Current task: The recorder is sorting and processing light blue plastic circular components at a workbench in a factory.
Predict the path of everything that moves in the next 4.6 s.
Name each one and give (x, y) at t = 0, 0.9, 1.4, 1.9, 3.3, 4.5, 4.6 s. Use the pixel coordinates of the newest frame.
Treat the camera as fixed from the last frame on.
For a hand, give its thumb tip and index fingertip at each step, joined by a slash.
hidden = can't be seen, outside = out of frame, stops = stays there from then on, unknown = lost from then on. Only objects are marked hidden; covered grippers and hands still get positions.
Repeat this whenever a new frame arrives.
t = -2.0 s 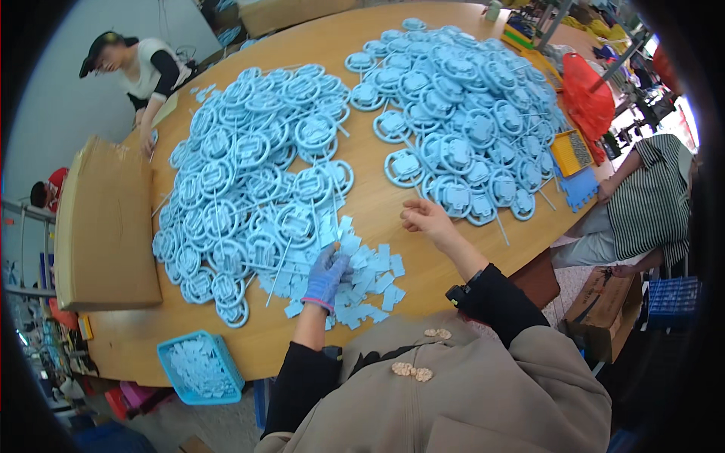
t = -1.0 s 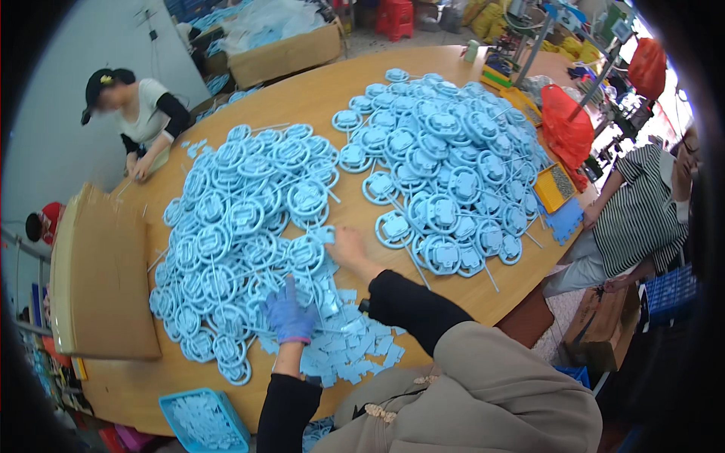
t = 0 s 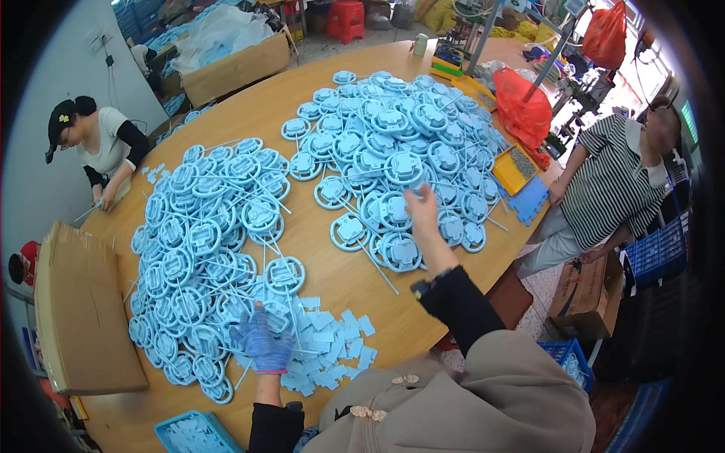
light blue plastic wheel with rod: (404, 169) (392, 185) hidden hidden hidden hidden hidden
light blue plastic wheel with rod: (272, 318) (296, 317) (298, 319) (313, 299) (357, 260) hidden hidden
light blue plastic wheel with rod: (284, 275) (284, 275) (284, 275) (284, 275) (284, 275) (297, 288) (294, 297)
small flat blue cover: (404, 168) (392, 184) hidden hidden hidden hidden hidden
small flat blue cover: hidden (329, 315) (349, 315) (316, 296) (359, 258) hidden hidden
small flat blue cover: hidden hidden hidden hidden (350, 319) (358, 318) (360, 308)
left hand: (285, 333)/(257, 304) (301, 318)/(291, 305) (287, 321)/(287, 308) (315, 304)/(301, 284) (330, 310)/(313, 287) (304, 287)/(296, 261) (297, 293)/(292, 273)
right hand: (400, 194)/(413, 189) (339, 323)/(335, 309) (358, 328)/(352, 319) (329, 300)/(327, 302) (376, 250)/(376, 245) (361, 321)/(358, 311) (363, 310)/(361, 302)

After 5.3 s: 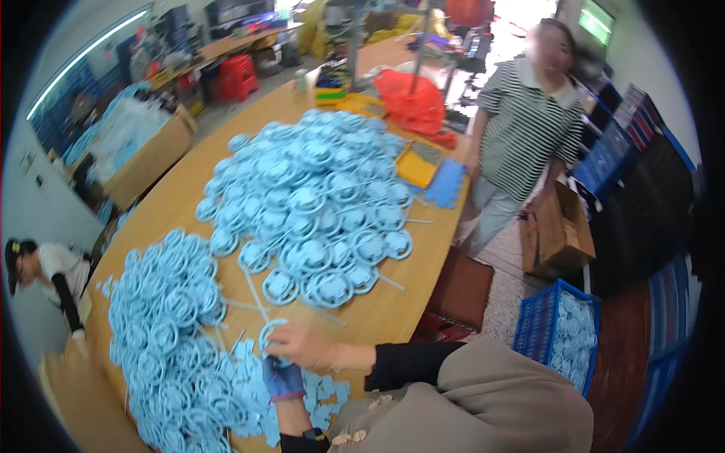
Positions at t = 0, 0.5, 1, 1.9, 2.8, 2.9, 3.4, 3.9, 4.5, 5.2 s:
light blue plastic wheel with rod: (278, 339) (277, 342) (271, 342) (280, 205) hidden hidden hidden hidden hidden hidden
light blue plastic wheel with rod: hidden (159, 335) (159, 335) (159, 335) (154, 331) (160, 340) (241, 352) (263, 350) (261, 350) (287, 245)
small flat blue cover: (293, 345) (272, 341) (270, 343) (274, 206) hidden hidden hidden hidden hidden hidden
small flat blue cover: (332, 360) (332, 360) (332, 360) (332, 360) (316, 342) (304, 333) (259, 339) (270, 343) (273, 344) (295, 240)
left hand: (266, 351)/(272, 337) (264, 344)/(270, 332) (276, 347)/(265, 332) (253, 332)/(237, 328) (195, 328)/(187, 316) (183, 337)/(178, 328) (231, 352)/(226, 344) (268, 342)/(258, 332) (272, 345)/(253, 334) (299, 340)/(265, 328)
right hand: (284, 350)/(273, 347) (294, 343)/(279, 339) (289, 335)/(280, 320) (288, 247)/(285, 243) (320, 337)/(318, 332) (309, 324)/(306, 322) (274, 334)/(266, 329) (289, 338)/(280, 337) (283, 336)/(277, 318) (307, 242)/(313, 231)

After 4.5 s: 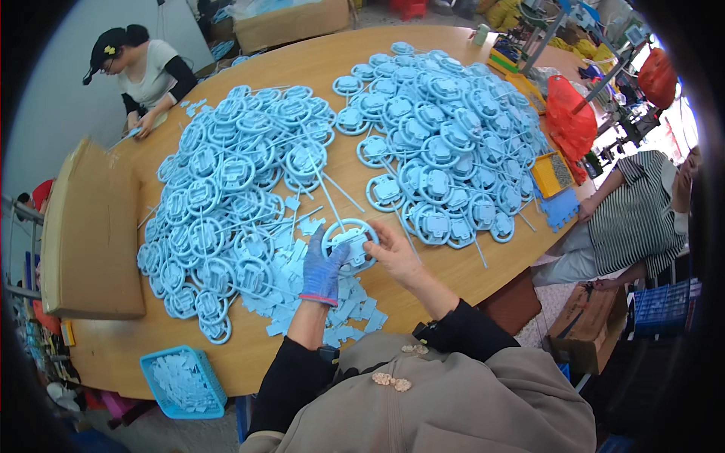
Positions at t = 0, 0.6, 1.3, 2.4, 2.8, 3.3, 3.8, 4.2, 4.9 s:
light blue plastic wheel with rod: (350, 246) (425, 163) hidden hidden hidden hidden hidden hidden hidden
small flat blue cover: (351, 247) (425, 163) hidden hidden hidden hidden hidden hidden hidden
small flat blue cover: hidden hidden hidden hidden (406, 292) (389, 272) (492, 278) (455, 281) (455, 280)
left hand: (345, 247)/(327, 226) (369, 258)/(341, 228) (262, 284)/(234, 268) (270, 300)/(238, 284) (336, 341)/(340, 323) (385, 300)/(371, 272) (492, 278)/(490, 280) (456, 278)/(457, 285) (455, 279)/(458, 282)
right hand: (364, 245)/(365, 224) (432, 172)/(438, 167) (438, 190)/(435, 189) (352, 252)/(349, 246) (412, 286)/(407, 283) (399, 269)/(390, 264) (514, 277)/(510, 261) (543, 276)/(541, 265) (542, 287)/(536, 278)

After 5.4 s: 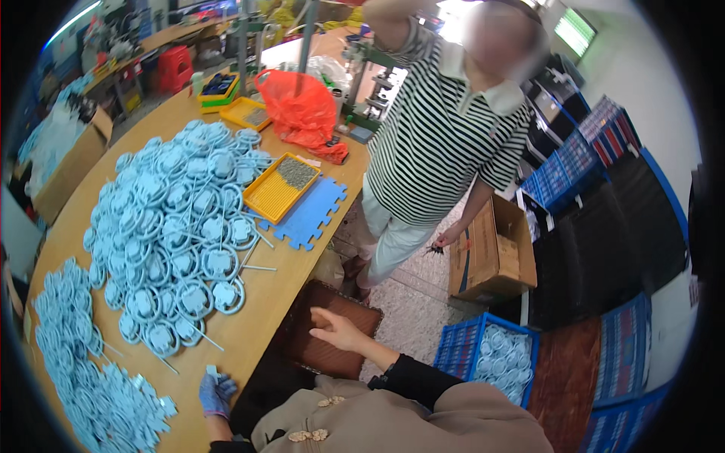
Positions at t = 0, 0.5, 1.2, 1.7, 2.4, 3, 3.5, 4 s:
small flat blue cover: (212, 370) (214, 371) (213, 375) (215, 375) (223, 377) (207, 379) (192, 396) (190, 400)
left hand: (206, 374)/(214, 372) (212, 375)/(216, 370) (211, 379)/(216, 375) (215, 379)/(217, 375) (226, 376)/(230, 380) (205, 380)/(208, 381) (190, 398)/(195, 400) (189, 401)/(195, 402)
right hand: (313, 331)/(311, 309) (291, 370)/(261, 343) (358, 281)/(339, 267) (361, 288)/(345, 281) (295, 326)/(294, 308) (389, 257)/(392, 232) (383, 260)/(391, 235) (377, 260)/(384, 234)

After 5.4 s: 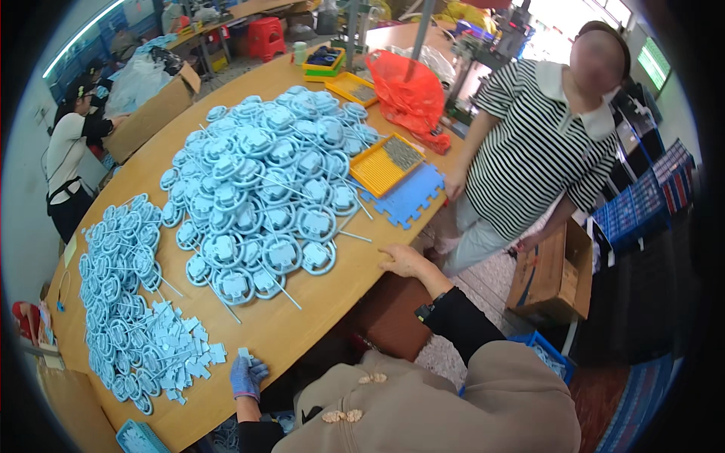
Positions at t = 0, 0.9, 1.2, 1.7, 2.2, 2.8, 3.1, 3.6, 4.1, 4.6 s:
light blue plastic wheel with rod: hidden hidden hidden (147, 370) (154, 364) (161, 357) (164, 354) (136, 355) (179, 299) (204, 297)
small flat blue cover: (244, 353) (242, 353) (244, 359) (276, 355) (229, 359) (326, 298) (280, 292) (339, 218) (198, 303) (211, 296)
left hand: (240, 356)/(248, 356) (242, 355)/(247, 357) (244, 360)/(250, 362) (267, 362)/(275, 363) (190, 374)/(181, 363) (161, 360)/(148, 342) (168, 357)/(157, 341) (126, 352)/(138, 340) (165, 304)/(175, 289) (195, 306)/(195, 289)
right hand: (381, 266)/(381, 249) (548, 122)/(585, 114) (597, 147)/(600, 141) (287, 350)/(282, 342) (228, 357)/(232, 353) (324, 310)/(324, 306) (276, 300)/(275, 288) (335, 229)/(334, 222) (193, 307)/(196, 299) (211, 300)/(216, 290)

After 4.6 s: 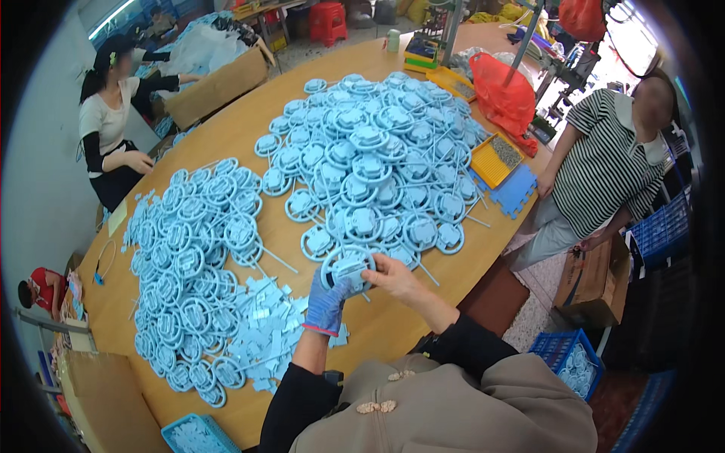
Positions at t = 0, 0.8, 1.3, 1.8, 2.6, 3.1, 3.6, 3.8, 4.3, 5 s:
light blue plastic wheel with rod: (348, 270) (389, 213) (389, 213) hidden hidden hidden hidden hidden hidden hidden
small flat blue cover: (350, 268) (389, 213) (389, 213) hidden hidden hidden hidden hidden hidden hidden
heap of light blue plastic wheels: (193, 266) (193, 266) (193, 266) (193, 266) (193, 266) (200, 257) (220, 271) (227, 282) (241, 287) (241, 287)
light blue plastic wheel with rod: hidden hidden hidden hidden (177, 180) (177, 180) (177, 180) (177, 180) (177, 180) (175, 227)
light blue plastic wheel with rod: hidden hidden hidden hidden hidden hidden (118, 224) (118, 224) (142, 223) (138, 234)
left hand: (347, 279)/(336, 260) (385, 254)/(374, 236) (327, 284)/(322, 271) (235, 374)/(223, 366) (153, 347)/(137, 343) (139, 240)/(134, 233) (175, 231)/(180, 225) (176, 241)/(180, 231) (167, 221)/(163, 205) (142, 234)/(141, 225)
right hand: (363, 271)/(362, 261) (398, 233)/(402, 230) (413, 242)/(415, 233) (551, 216)/(546, 212) (276, 219)/(280, 197) (221, 167)/(234, 152) (223, 209)/(233, 196) (233, 234)/(233, 216) (202, 169)/(197, 159) (202, 212)/(197, 211)

